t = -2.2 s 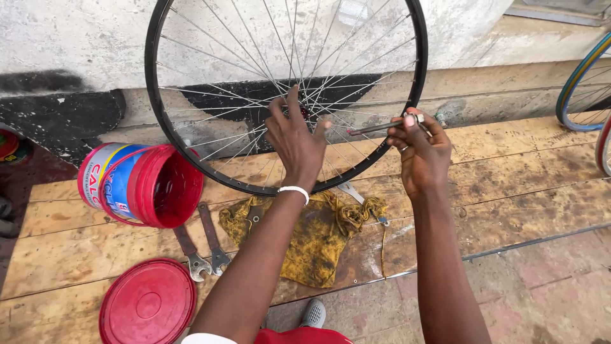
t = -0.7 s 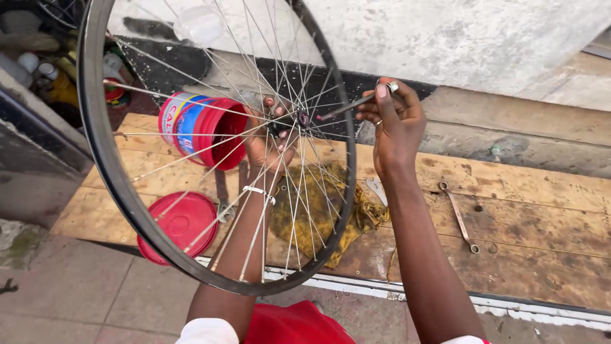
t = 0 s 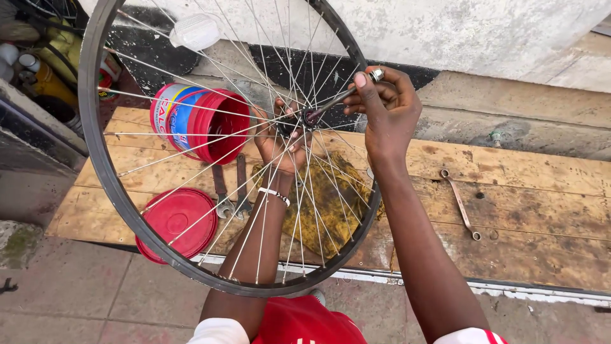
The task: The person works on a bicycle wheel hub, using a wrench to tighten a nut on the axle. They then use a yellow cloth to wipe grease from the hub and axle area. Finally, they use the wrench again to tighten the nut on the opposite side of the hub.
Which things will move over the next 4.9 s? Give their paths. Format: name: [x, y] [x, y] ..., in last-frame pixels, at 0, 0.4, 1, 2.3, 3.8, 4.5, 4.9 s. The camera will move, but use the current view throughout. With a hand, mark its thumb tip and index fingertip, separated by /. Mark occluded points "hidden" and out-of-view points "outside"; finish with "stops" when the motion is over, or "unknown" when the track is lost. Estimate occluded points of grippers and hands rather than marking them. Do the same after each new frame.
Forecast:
black spoked bicycle wheel: [282, 124] [289, 118] [306, 112] [351, 61] [344, 51] [347, 59] [346, 64]
left hand: [253, 110]/[279, 102] [260, 102]/[288, 95] [278, 91]/[301, 90] [324, 79]/[332, 73] outside outside/[280, 5] [293, 37]/[315, 54]
right hand: [362, 77]/[370, 69] [336, 98]/[351, 78] [343, 105]/[364, 77] [528, 56]/[527, 55] [337, 96]/[349, 84] [371, 100]/[357, 103] [368, 100]/[354, 106]

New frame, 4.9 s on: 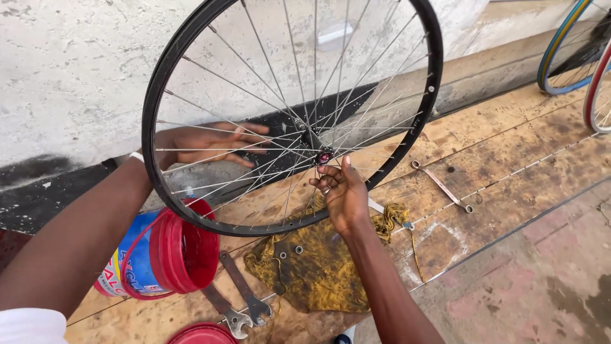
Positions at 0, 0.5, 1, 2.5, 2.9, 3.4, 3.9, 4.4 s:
black spoked bicycle wheel: [307, 129] [321, 143] [321, 142] [323, 145] [319, 144] [320, 149] [324, 153] [313, 147]
left hand: [242, 131]/[268, 131] [312, 116]/[327, 127] [308, 120]/[318, 128] [311, 116]/[318, 132] [309, 118]/[319, 129] [300, 119]/[311, 133] [308, 116]/[319, 134] [291, 119]/[300, 132]
right hand: [348, 157]/[336, 168] [361, 170]/[354, 171] [347, 182]/[355, 163] [360, 169]/[354, 160] [352, 177]/[352, 160] [353, 179]/[358, 168] [349, 186]/[348, 176] [339, 185]/[353, 174]

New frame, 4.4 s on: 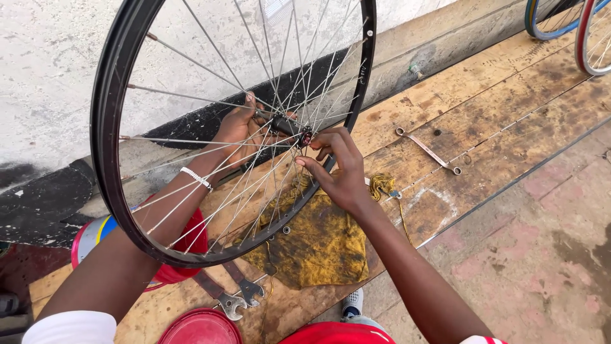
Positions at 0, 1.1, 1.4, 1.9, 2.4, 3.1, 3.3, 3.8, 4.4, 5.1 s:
black spoked bicycle wheel: [279, 122] [275, 120] [278, 121] [276, 119] [274, 116] [291, 109] [289, 104] [277, 108] [277, 114] [279, 118]
threaded metal axle: hidden hidden hidden hidden hidden [319, 129] [318, 123] [305, 124] [306, 126] [308, 129]
left hand: [250, 96]/[263, 109] [254, 92]/[264, 105] [257, 95]/[266, 105] [258, 93]/[273, 104] [256, 93]/[282, 102] [284, 78]/[306, 104] [283, 75]/[302, 99] [261, 80]/[282, 99] [266, 92]/[291, 106] [266, 98]/[292, 109]
right hand: [298, 157]/[311, 144] [306, 157]/[308, 142] [312, 139]/[329, 128] [319, 141]/[332, 128] [304, 151]/[327, 130] [321, 154]/[343, 136] [332, 166]/[344, 152] [360, 193]/[363, 188] [357, 204]/[357, 202] [362, 210]/[361, 204]

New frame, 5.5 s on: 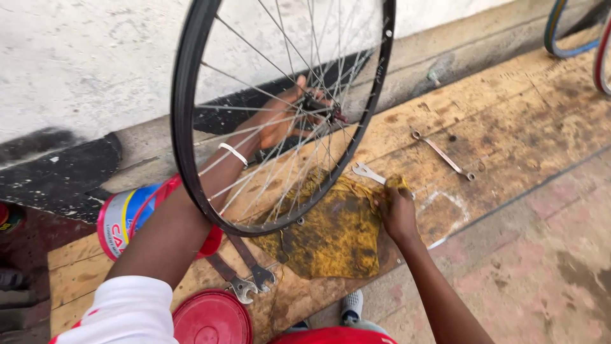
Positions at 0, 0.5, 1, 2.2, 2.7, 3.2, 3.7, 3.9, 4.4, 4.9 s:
small metal cone nut: [300, 221] [300, 221] [300, 221] [357, 119] stops
left hand: [300, 75]/[322, 96] [294, 87]/[314, 82] [307, 109]/[319, 92] [314, 110]/[330, 90] [318, 113]/[333, 92] [319, 106]/[328, 91] [320, 108]/[316, 90] [319, 109]/[315, 100] stops
right hand: [376, 201]/[384, 198] [373, 193]/[383, 196] [303, 222]/[304, 220] [362, 124]/[362, 107] [361, 130]/[368, 116] [361, 124]/[367, 114] [378, 106]/[363, 144] [364, 119]/[365, 118] [363, 124]/[368, 124] [366, 118]/[370, 137]

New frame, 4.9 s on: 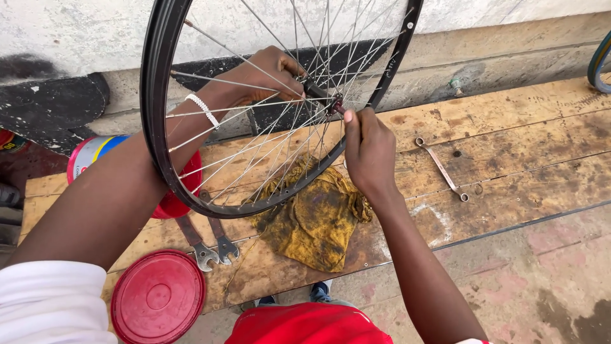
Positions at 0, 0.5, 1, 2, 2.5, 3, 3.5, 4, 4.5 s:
small metal cone nut: [350, 116] [349, 117] [347, 116] [343, 112] hidden hidden hidden [339, 110] [341, 110]
right hand: [350, 114]/[352, 135] [357, 105]/[347, 143] [353, 112]/[348, 130] [352, 102]/[342, 142] [341, 109]/[341, 124] [346, 96]/[334, 136] [339, 109]/[341, 127] [333, 117]/[343, 105] [337, 116]/[346, 108]

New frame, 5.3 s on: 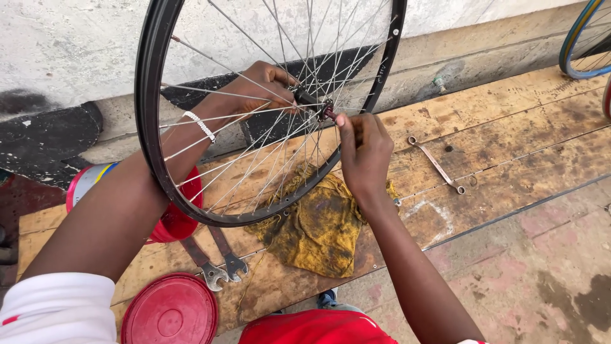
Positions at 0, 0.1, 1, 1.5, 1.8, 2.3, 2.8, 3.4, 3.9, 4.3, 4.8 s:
black spoked bicycle wheel: [302, 97] [301, 96] [301, 95] [299, 95] [298, 95] [295, 92] [295, 92] [294, 92] [290, 88] stops
threaded metal axle: [330, 114] [330, 114] [330, 112] [326, 112] [323, 111] [320, 110] [317, 108] [318, 109] [314, 107] stops
left hand: [298, 109]/[300, 90] [298, 108]/[301, 89] [301, 102]/[299, 88] [293, 105]/[301, 88] [290, 102]/[297, 87] [288, 101]/[298, 84] [287, 101]/[299, 86] [286, 97]/[299, 84] stops
right hand: [340, 118]/[344, 133] [335, 126]/[343, 123] [332, 120]/[342, 138] [339, 110]/[334, 143] [326, 117]/[335, 134] [331, 106]/[326, 135] [321, 107]/[329, 133] [324, 103]/[323, 138] [313, 116]/[324, 127] [315, 106]/[321, 124] [325, 100]/[321, 142]

